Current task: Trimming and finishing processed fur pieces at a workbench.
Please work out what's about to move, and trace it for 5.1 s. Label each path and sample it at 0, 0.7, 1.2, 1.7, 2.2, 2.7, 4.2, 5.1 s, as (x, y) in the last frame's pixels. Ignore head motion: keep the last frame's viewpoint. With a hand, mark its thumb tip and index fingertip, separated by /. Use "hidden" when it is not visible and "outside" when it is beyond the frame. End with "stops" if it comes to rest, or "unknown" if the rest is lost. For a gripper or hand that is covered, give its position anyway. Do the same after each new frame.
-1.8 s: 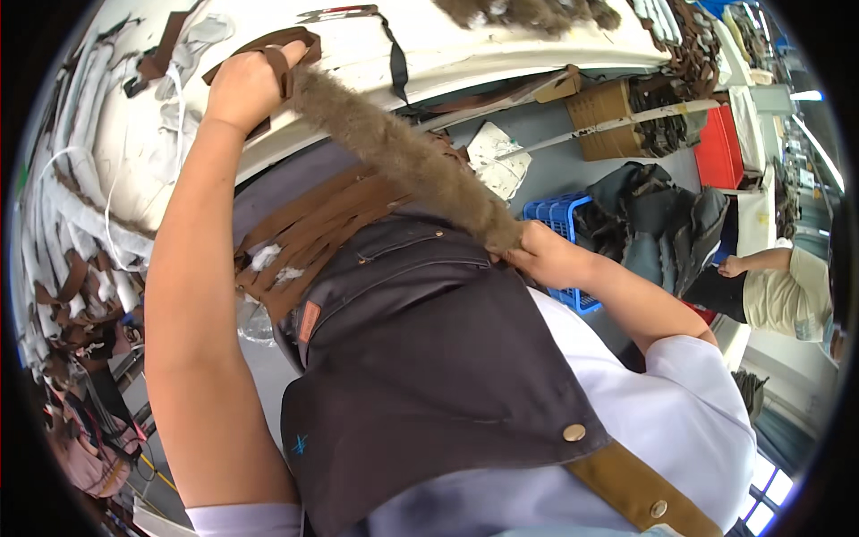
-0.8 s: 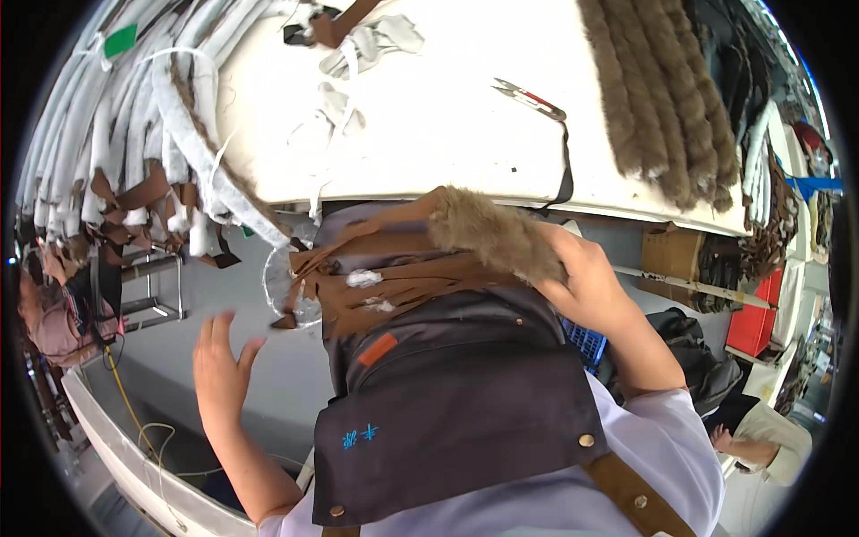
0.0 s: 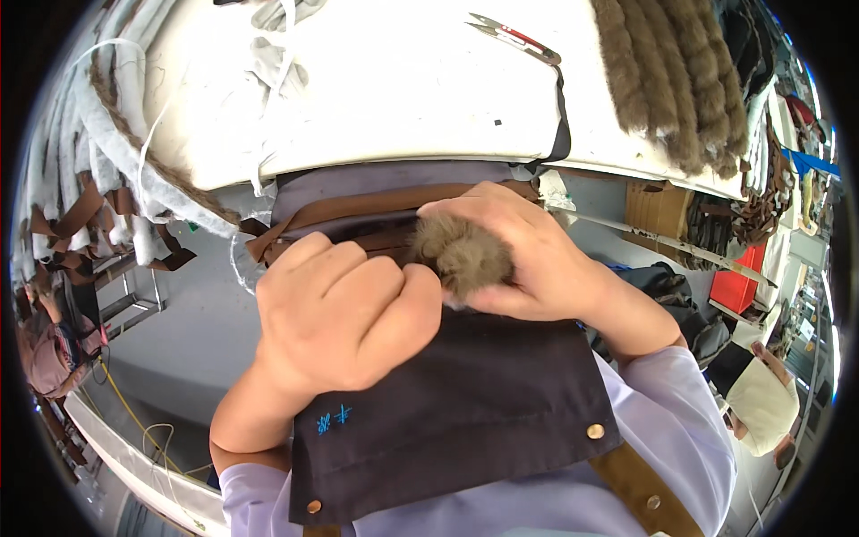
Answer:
brown fur strip: (463, 252) (454, 237) (438, 241) (447, 256) (427, 268) (387, 249) (397, 281) (397, 285)
long brown ribbon: (362, 212) (421, 258) (406, 254) (386, 262) (364, 263) (360, 266) (384, 301) (381, 305)
red-handled thread snips: (515, 39) (515, 39) (515, 39) (515, 39) (505, 116) (433, 304) (446, 318) (451, 324)
left hand: (406, 282)/(407, 282) (423, 269)/(447, 326) (414, 267)/(427, 282) (410, 286)/(422, 284) (408, 287)/(378, 294) (368, 275)/(376, 268) (381, 309)/(413, 288) (376, 318)/(415, 287)
right hand: (460, 291)/(447, 207) (453, 259)/(414, 205) (454, 241)/(429, 214) (516, 59)/(523, 34) (523, 115)/(484, 148) (479, 264)/(441, 352) (487, 285)/(457, 354) (489, 287)/(464, 363)

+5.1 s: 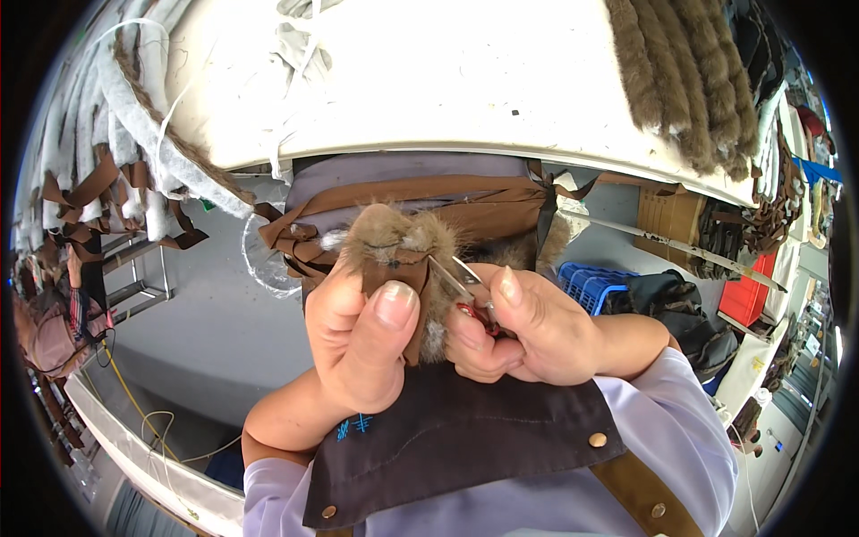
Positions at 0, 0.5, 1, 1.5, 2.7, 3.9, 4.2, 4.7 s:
brown fur strip: (413, 255) (416, 272) (455, 261) (560, 246) (372, 250) (304, 261) (307, 258) (327, 249)
long brown ribbon: (396, 275) (406, 300) (364, 286) hidden (324, 266) (310, 310) (316, 307) (336, 307)
red-handled thread snips: (467, 295) (481, 250) (488, 224) (472, 254) (371, 215) (283, 312) (286, 301) (292, 284)
left hand: (391, 286)/(431, 260) (387, 266)/(410, 246) (345, 233)/(379, 191) (422, 243)/(414, 217) (344, 268)/(328, 275) (274, 293)/(306, 289) (283, 296)/(307, 293) (312, 285)/(345, 284)
right hand: (507, 256)/(479, 342) (458, 264)/(456, 305) (443, 287)/(446, 235) (439, 260)/(465, 240) (380, 245)/(404, 223) (360, 259)/(381, 333) unknown

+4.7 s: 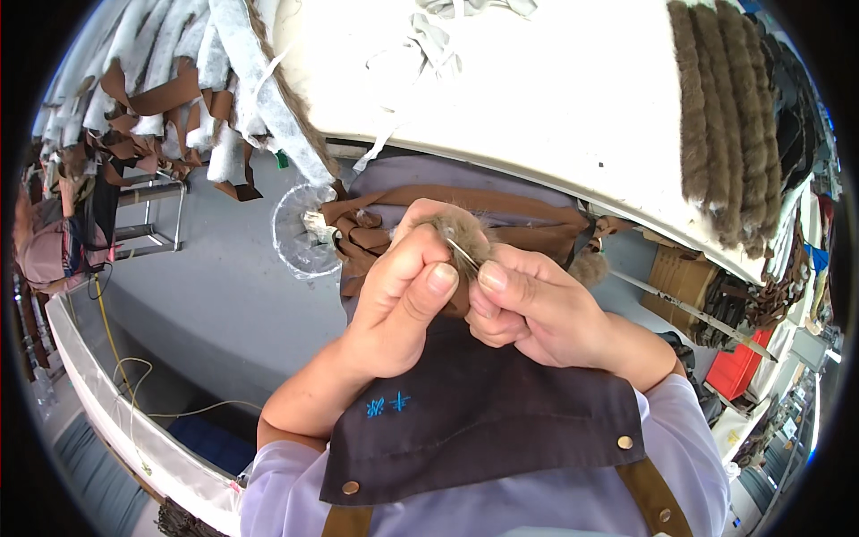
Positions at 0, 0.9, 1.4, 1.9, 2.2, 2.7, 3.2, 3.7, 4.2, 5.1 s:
brown fur strip: (459, 239) (469, 244) (479, 241) (484, 234) (486, 261) (471, 255) (454, 245) (450, 250) (454, 246) (455, 238)
long brown ribbon: (454, 295) (410, 259) (436, 244) (452, 249) (449, 257) (442, 256) (440, 275) (436, 290) (439, 292) (449, 279)
red-handled thread snips: (470, 262) (524, 241) (525, 210) (526, 219) (537, 197) (535, 231) (477, 282) (465, 286) (475, 279) (470, 265)
left hand: (445, 269)/(459, 276) (432, 268)/(412, 247) (415, 240)/(423, 242) (440, 250)/(446, 236) (452, 264)/(457, 262) (441, 258)/(447, 262) (438, 280)/(430, 271) (430, 266)/(428, 269) (428, 265)/(429, 263) (446, 261)/(446, 250)
right hand: (495, 259)/(493, 310) (469, 260)/(498, 249) (469, 244)/(509, 234) (478, 247)/(496, 227) (485, 246)/(520, 230) (520, 261)/(517, 252) (507, 273)/(502, 334) (494, 278)/(489, 332) (502, 274)/(498, 329) (493, 262)/(487, 306)

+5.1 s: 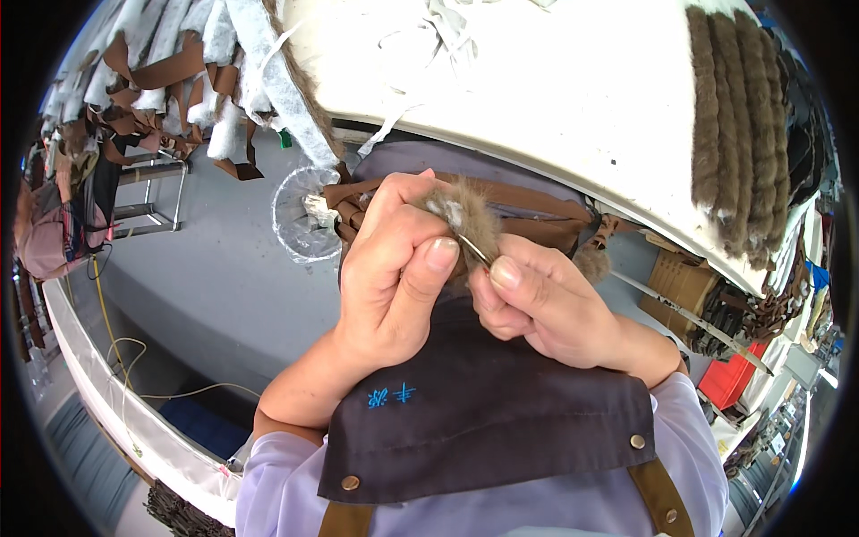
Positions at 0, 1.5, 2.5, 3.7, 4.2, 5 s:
brown fur strip: (464, 226) (485, 257) (475, 211) (502, 234) (440, 246) (449, 235)
long brown ribbon: (456, 268) (445, 252) hidden hidden (426, 293) (450, 286)
red-handled thread snips: (479, 255) (551, 208) (483, 241) (531, 199) (478, 294) (471, 266)
left hand: (454, 250)/(454, 238) (439, 251)/(470, 243) (471, 250)/(473, 236) (473, 231)/(503, 237) (411, 273)/(432, 247) (439, 257)/(449, 230)
right hand: (504, 253)/(493, 299) (540, 244)/(531, 235) (507, 250)/(501, 295) (501, 228)/(509, 196) (515, 284)/(488, 339) (490, 269)/(478, 309)

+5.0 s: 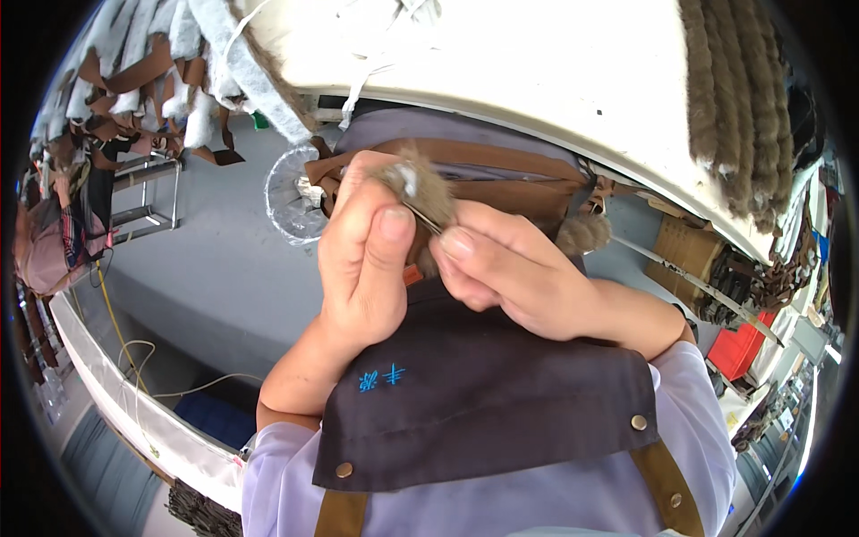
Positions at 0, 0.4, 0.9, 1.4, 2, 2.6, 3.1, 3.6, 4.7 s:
brown fur strip: (423, 199) (425, 198) (567, 196) (465, 184) hidden (729, 82) stops
long brown ribbon: (416, 248) (404, 235) (419, 203) (438, 204) (462, 206) (505, 235) (517, 199) (477, 193) (499, 210)
red-handled thread snips: (429, 223) (524, 163) (617, 110) outside (613, 6) stops
white inside-out fur tube: hidden hidden hidden outside outside outside outside outside (525, 11)
left hand: (395, 216)/(415, 191) (388, 187)/(428, 196) (225, 177)/(258, 169) (461, 167)/(475, 170) (376, 133)/(403, 122) (493, 254)/(519, 152) (343, 206)/(357, 182) (337, 231)/(326, 208) (655, 49)/(653, 36)
right hand: (455, 226)/(449, 272) (482, 201)/(469, 233) (575, 143)/(559, 112) (546, 8)/(564, 7) unknown

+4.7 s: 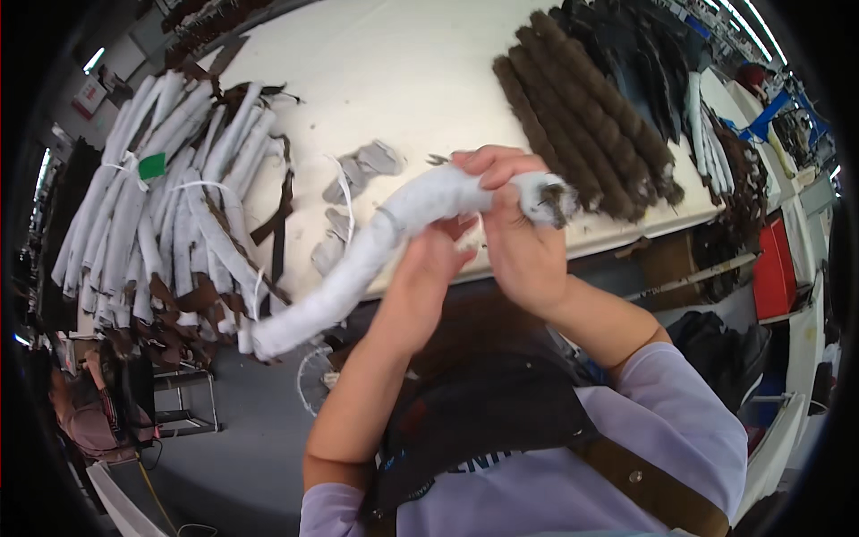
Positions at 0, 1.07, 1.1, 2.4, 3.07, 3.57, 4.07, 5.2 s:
white inside-out fur tube: (403, 222) (500, 260) (499, 259) (552, 293) (548, 332) (559, 341) (559, 343) (606, 312)
left hand: (425, 237)/(452, 202) (423, 314)/(403, 286) (420, 308)/(408, 284) (459, 307)/(484, 300) (527, 397)/(507, 399) (518, 422)/(505, 415) (540, 395)/(517, 394) (540, 410)/(517, 407)
right hand: (501, 186)/(487, 178) (634, 198)/(615, 208) (650, 198)/(631, 207) (628, 262)/(621, 277) (569, 277)/(570, 280) (595, 282)/(598, 285) (594, 290)/(584, 299) (624, 261)/(623, 270)

